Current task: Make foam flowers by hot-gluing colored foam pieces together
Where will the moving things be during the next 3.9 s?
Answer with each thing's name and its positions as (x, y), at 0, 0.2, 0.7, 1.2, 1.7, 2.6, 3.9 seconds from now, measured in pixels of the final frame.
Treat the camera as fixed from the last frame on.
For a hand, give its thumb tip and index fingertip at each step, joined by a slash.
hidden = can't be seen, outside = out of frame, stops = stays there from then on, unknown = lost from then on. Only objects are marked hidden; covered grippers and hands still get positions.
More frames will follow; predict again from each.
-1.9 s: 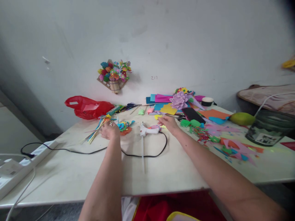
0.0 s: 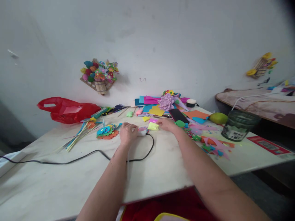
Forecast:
small bag of yellow beads: (153, 126) (153, 126) (154, 126) (150, 121) (143, 125) (139, 126) (140, 127)
left hand: (137, 127)/(137, 128) (137, 127)/(137, 128) (142, 129)/(142, 130) (144, 130)/(142, 125) (144, 130)/(142, 122) (136, 127)/(138, 123) (138, 128)/(140, 122)
right hand: (159, 126)/(156, 125) (159, 124)/(156, 124) (159, 122)/(156, 122) (156, 118)/(154, 117) (147, 122)/(145, 122) (143, 127)/(143, 129) (146, 128)/(144, 128)

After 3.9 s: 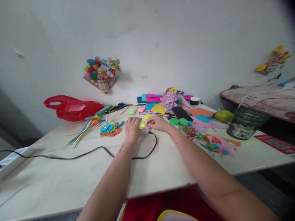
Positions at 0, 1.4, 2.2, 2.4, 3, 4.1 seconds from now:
right hand: (149, 125)/(146, 126) (148, 120)/(151, 123) (149, 120)/(151, 120) (148, 120)/(150, 122) (147, 127)/(146, 128) (147, 129)/(146, 128)

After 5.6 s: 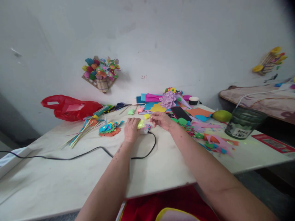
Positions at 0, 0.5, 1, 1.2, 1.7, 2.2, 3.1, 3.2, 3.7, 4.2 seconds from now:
small bag of yellow beads: (141, 124) (141, 124) (142, 123) (144, 124) (155, 117) (154, 124) stops
left hand: (139, 126)/(141, 121) (139, 126)/(141, 120) (139, 126)/(142, 118) (141, 126)/(143, 118) (146, 125)/(141, 115) (144, 125)/(140, 116) (138, 123)/(136, 116) (137, 122)/(134, 116) (134, 122)/(132, 116) (134, 123)/(131, 115)
right hand: (151, 117)/(151, 117) (151, 118)/(150, 117) (147, 122)/(149, 124) (147, 125)/(148, 126) (159, 116)/(160, 117) (161, 113)/(161, 117) (152, 118)/(152, 120) (151, 118)/(153, 121) (152, 120)/(149, 121) (153, 122)/(151, 124)

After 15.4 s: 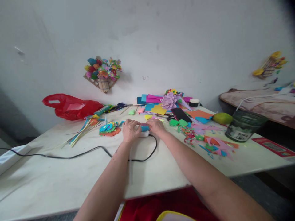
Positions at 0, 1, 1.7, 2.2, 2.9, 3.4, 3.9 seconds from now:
pink foam flower cutout: (144, 125) (140, 120) (132, 117) (126, 117) (128, 120) (133, 121) (134, 121)
white hot glue gun: (141, 134) (141, 134) (133, 134) (132, 135) (150, 117) (148, 116) (146, 117)
left hand: (140, 126)/(141, 125) (139, 120)/(140, 126) (132, 117)/(132, 120) (126, 117)/(125, 119) (129, 119)/(127, 121) (133, 122)/(132, 123) (134, 123)/(133, 124)
right hand: (148, 125)/(146, 125) (143, 122)/(143, 126) (140, 131)/(139, 128) (141, 139)/(137, 133) (148, 121)/(149, 119) (146, 121)/(150, 125) (146, 123)/(150, 125)

